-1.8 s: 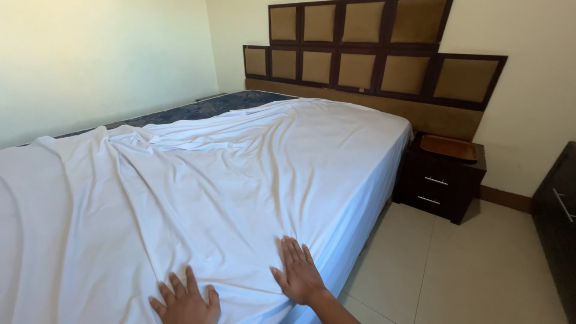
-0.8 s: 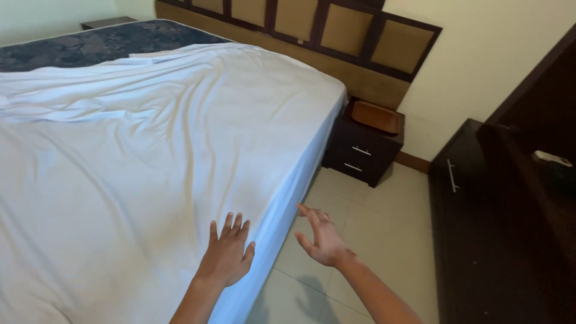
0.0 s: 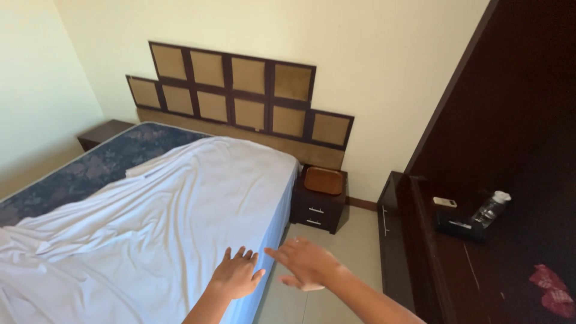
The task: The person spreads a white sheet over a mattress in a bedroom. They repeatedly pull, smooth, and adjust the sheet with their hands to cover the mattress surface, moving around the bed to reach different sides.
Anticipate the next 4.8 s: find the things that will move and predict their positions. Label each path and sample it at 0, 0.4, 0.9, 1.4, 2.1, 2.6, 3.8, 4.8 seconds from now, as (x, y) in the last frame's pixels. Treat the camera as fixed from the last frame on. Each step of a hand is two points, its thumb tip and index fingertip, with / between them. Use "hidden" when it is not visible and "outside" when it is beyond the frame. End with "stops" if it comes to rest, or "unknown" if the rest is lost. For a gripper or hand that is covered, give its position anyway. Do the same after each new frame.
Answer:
left hand: (261, 270)/(254, 254) (241, 248)/(240, 232) (207, 288)/(221, 271) outside outside outside outside outside
right hand: (281, 283)/(266, 249) (296, 265)/(290, 226) outside/(290, 280) outside outside outside outside outside

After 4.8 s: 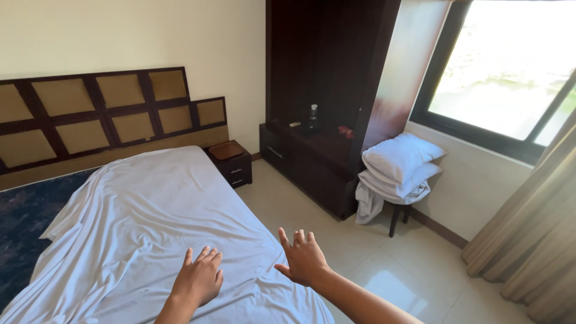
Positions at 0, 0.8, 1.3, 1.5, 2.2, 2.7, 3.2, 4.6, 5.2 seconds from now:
left hand: (221, 270)/(218, 253) (76, 317)/(84, 293) outside/(73, 319) outside outside outside outside outside outside
right hand: (276, 266)/(283, 228) (150, 313)/(166, 268) outside/(150, 284) outside/(153, 290) outside/(91, 318) outside outside outside outside

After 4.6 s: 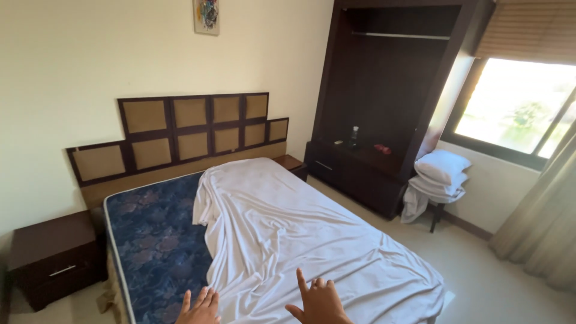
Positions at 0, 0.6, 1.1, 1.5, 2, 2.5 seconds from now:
left hand: (219, 319)/(215, 293) (253, 299)/(248, 277) (194, 289)/(192, 268) (180, 280)/(179, 260) (191, 286)/(190, 267) (177, 266)/(179, 246)
right hand: (288, 306)/(301, 268) (317, 298)/(330, 264) (260, 284)/(282, 256) (226, 282)/(250, 252) (231, 288)/(254, 258) (217, 260)/(233, 231)

